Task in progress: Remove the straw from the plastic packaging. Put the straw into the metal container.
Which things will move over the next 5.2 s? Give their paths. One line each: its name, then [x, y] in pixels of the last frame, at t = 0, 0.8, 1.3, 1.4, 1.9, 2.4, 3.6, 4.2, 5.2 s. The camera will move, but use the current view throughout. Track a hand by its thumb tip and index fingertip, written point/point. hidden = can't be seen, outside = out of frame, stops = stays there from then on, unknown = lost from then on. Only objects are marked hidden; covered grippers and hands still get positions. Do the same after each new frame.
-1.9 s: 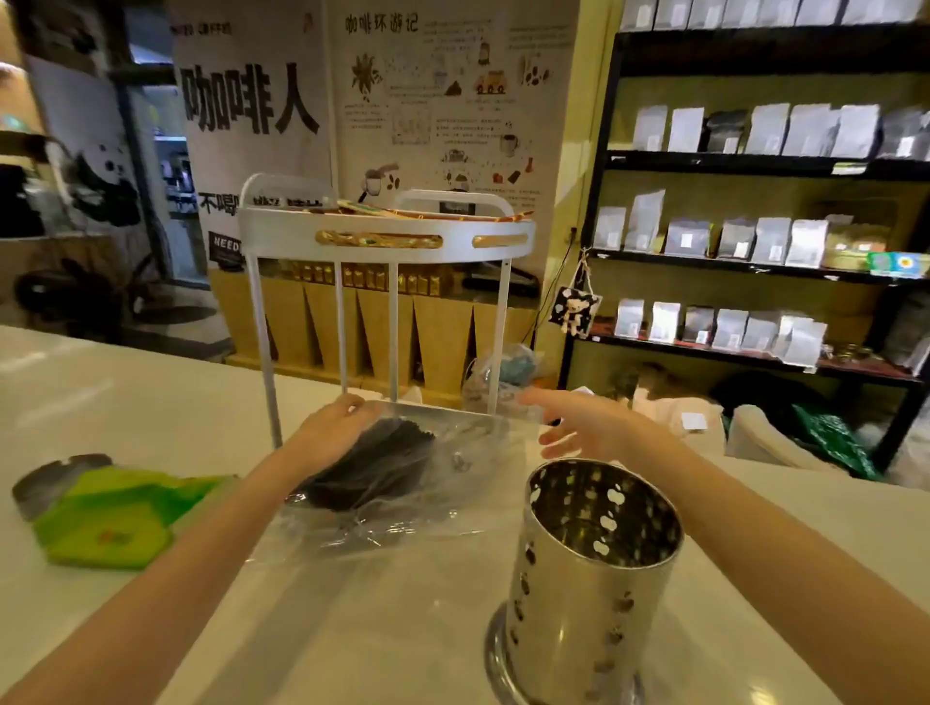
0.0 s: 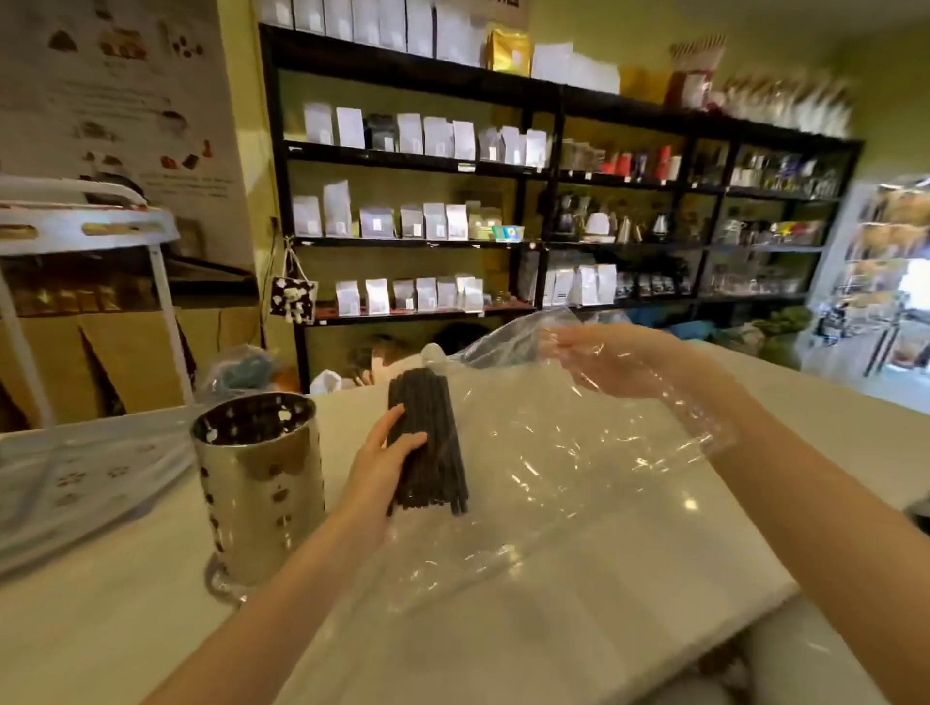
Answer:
bundle of black straws: [429, 440] [426, 533] [427, 532] [427, 532] [427, 532] [427, 532] [427, 532] [439, 532] [427, 481]
clear plastic bag: [545, 458] [499, 568] [516, 559] [516, 559] [519, 557] [527, 574] [551, 603] [511, 612] [474, 418]
left hand: [422, 433]/[406, 406] [408, 520]/[389, 495] [415, 567]/[424, 523] [418, 571]/[427, 525] [433, 588]/[432, 530] [543, 634]/[543, 564] [561, 644]/[565, 585] [438, 547]/[409, 508] [423, 468]/[445, 503]
right hand: [547, 336]/[552, 340] [518, 502]/[511, 472] [415, 675]/[389, 632] [416, 676]/[389, 643] [450, 645]/[441, 643] outside outside [555, 510]/[579, 492] [405, 303]/[413, 324]

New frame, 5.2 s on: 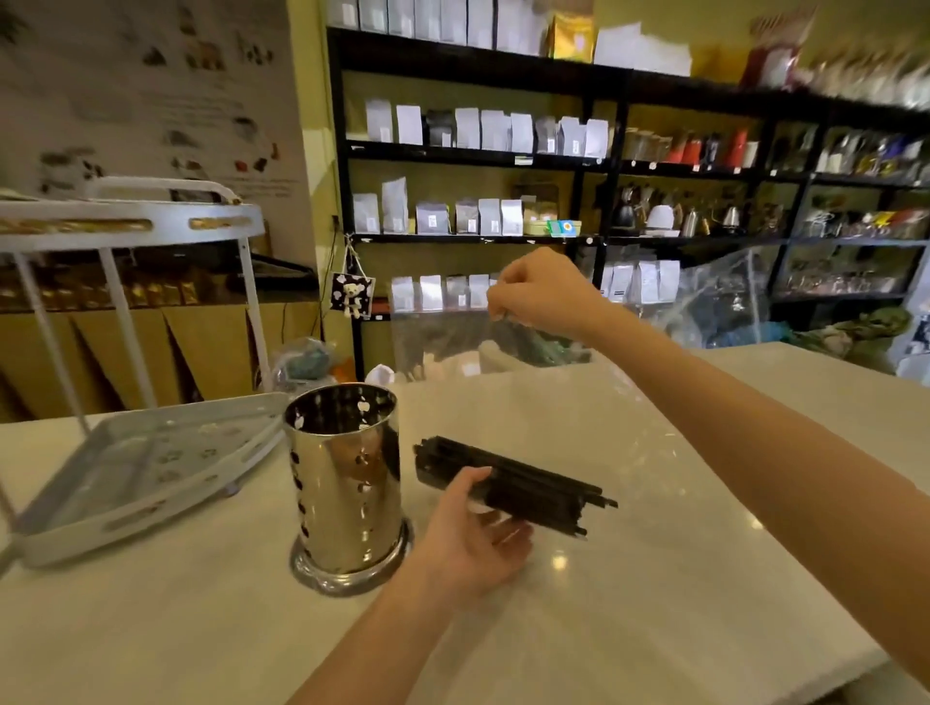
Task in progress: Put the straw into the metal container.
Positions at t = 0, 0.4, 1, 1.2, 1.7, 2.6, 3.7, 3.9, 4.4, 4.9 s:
bundle of black straws: [509, 484] [463, 367] [305, 260] [322, 266] [309, 202] [290, 209] [259, 205] [271, 238] [325, 340] [358, 400]
clear plastic bag: [559, 422] [499, 271] [396, 238] [399, 255] [384, 243] [390, 220] [369, 218] [370, 229] [365, 231] [369, 193]
left hand: [506, 471]/[524, 508] [491, 349]/[519, 364] [334, 251]/[348, 260] [344, 263]/[346, 272] [337, 226]/[327, 233] [339, 248]/[313, 220] [317, 243]/[290, 216] [321, 259]/[294, 231] [318, 252]/[295, 227] [331, 225]/[314, 188]
right hand: [490, 300]/[498, 322] [490, 114]/[494, 136] [432, 127]/[434, 144] [428, 143]/[438, 162] [447, 179]/[460, 196] [468, 202]/[485, 226] [453, 208]/[469, 235] [452, 223]/[468, 241] [453, 220]/[457, 235] [460, 199]/[479, 226]

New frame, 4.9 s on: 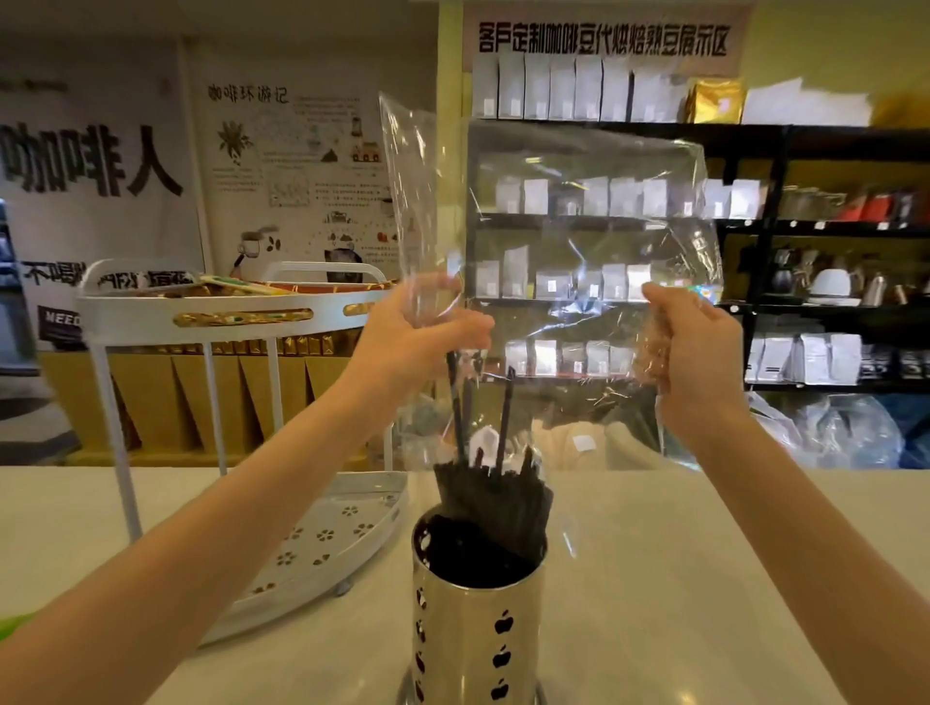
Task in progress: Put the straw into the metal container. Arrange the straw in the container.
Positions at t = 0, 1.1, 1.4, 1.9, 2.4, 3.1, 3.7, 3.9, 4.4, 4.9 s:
bundle of black straws: [491, 523] [491, 523] [491, 523] [491, 523] [491, 523] [491, 523] [496, 503] [492, 516] [494, 551] [497, 560]
clear plastic bag: [549, 291] outside outside outside outside outside stops
left hand: [489, 319]/[471, 276] [724, 241]/[684, 180] [740, 499]/[704, 412] [620, 704]/[607, 652] outside [523, 504]/[465, 404] [517, 544]/[521, 486] [511, 556]/[515, 500] [542, 612]/[537, 524] [525, 607]/[515, 505]
right hand: [641, 287]/[672, 323] outside outside [836, 651]/[837, 610] [802, 649]/[773, 634] [525, 507]/[537, 441] [468, 499]/[462, 497] [462, 518]/[454, 520] [490, 576]/[477, 480] [505, 581]/[491, 485]

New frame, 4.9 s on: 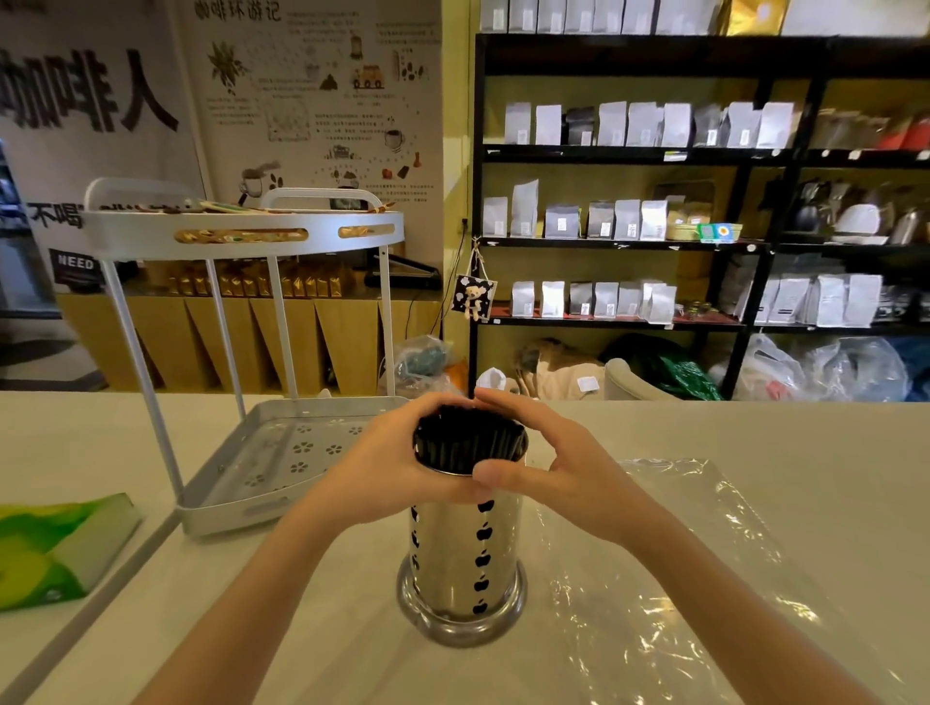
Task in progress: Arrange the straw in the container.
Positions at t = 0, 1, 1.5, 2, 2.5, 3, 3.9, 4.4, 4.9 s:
single black straw: hidden [558, 285] [426, 289] [450, 395] hidden hidden hidden hidden hidden
single black straw: hidden hidden hidden hidden [522, 415] [570, 266] [452, 371] hidden hidden
left hand: [498, 488]/[493, 406] [507, 382]/[527, 376] [355, 238]/[332, 196] [459, 368]/[470, 333] [467, 370]/[498, 392] [485, 377]/[507, 358] [452, 322]/[462, 284] [473, 400]/[492, 411] [478, 378]/[505, 367]
right hand: [478, 461]/[470, 384] [615, 196]/[614, 169] [536, 363]/[530, 356] [506, 439]/[495, 422] [514, 420]/[506, 402] [635, 171]/[644, 138] [514, 385]/[475, 422] [500, 444]/[490, 417] [546, 354]/[526, 337]

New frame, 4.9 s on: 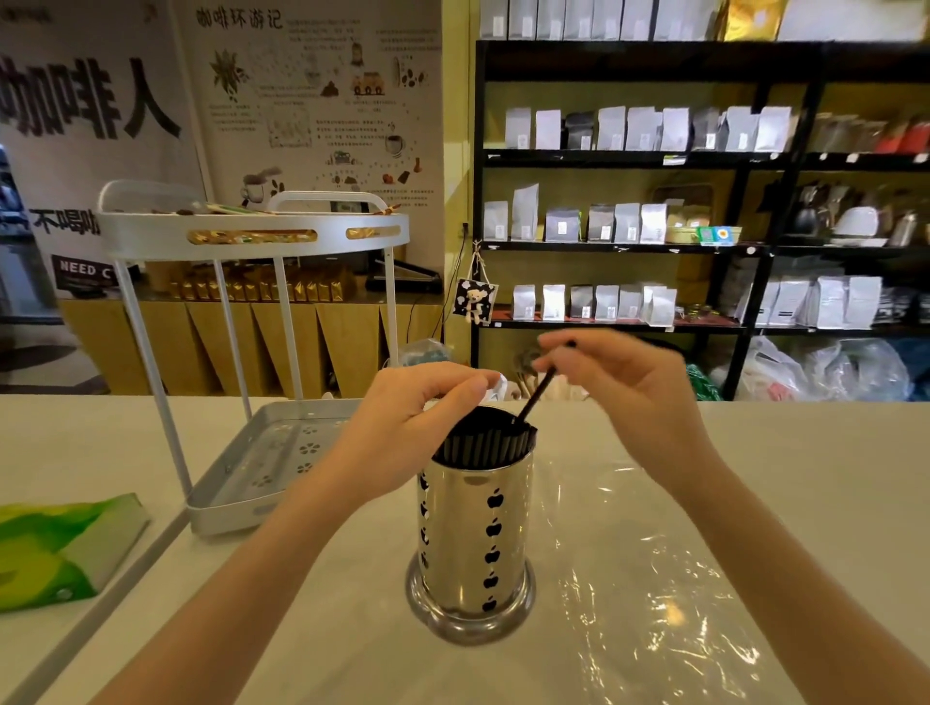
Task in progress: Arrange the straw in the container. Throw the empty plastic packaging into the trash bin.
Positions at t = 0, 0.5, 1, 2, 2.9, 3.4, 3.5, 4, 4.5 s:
clear plastic bag: [661, 589] [661, 589] [661, 589] [735, 681] [862, 671] outside outside outside outside
single black straw: [535, 397] [477, 327] [433, 355] hidden hidden hidden hidden hidden hidden
left hand: [489, 374]/[516, 363] [425, 341]/[446, 311] [435, 319]/[432, 254] [628, 599]/[610, 547] [633, 586]/[621, 523] [636, 498]/[628, 479] [649, 499]/[641, 477] [775, 557]/[585, 386] [717, 576]/[697, 526]
right hand: [557, 350]/[537, 333] [616, 311]/[599, 293] [523, 382]/[485, 420] [789, 580]/[832, 593] [920, 557]/outside outside/[923, 544] outside/[914, 541] outside [927, 545]/[921, 530]

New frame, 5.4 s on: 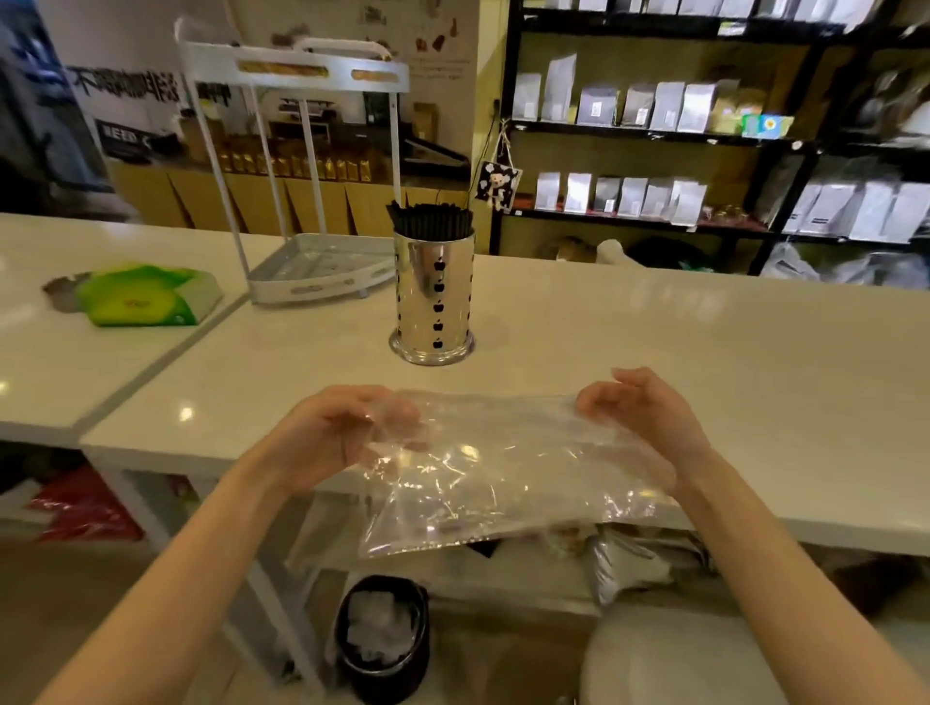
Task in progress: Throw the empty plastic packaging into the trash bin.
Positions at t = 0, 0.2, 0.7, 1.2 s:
clear plastic bag: [509, 468] [449, 541] [374, 627] [367, 648]
left hand: [387, 415]/[416, 420] [337, 480]/[355, 514] [299, 704]/[319, 699] [343, 698]/[353, 692]
right hand: [607, 383]/[584, 410] [516, 476]/[500, 442] [441, 583]/[402, 595] [381, 683]/[402, 655]

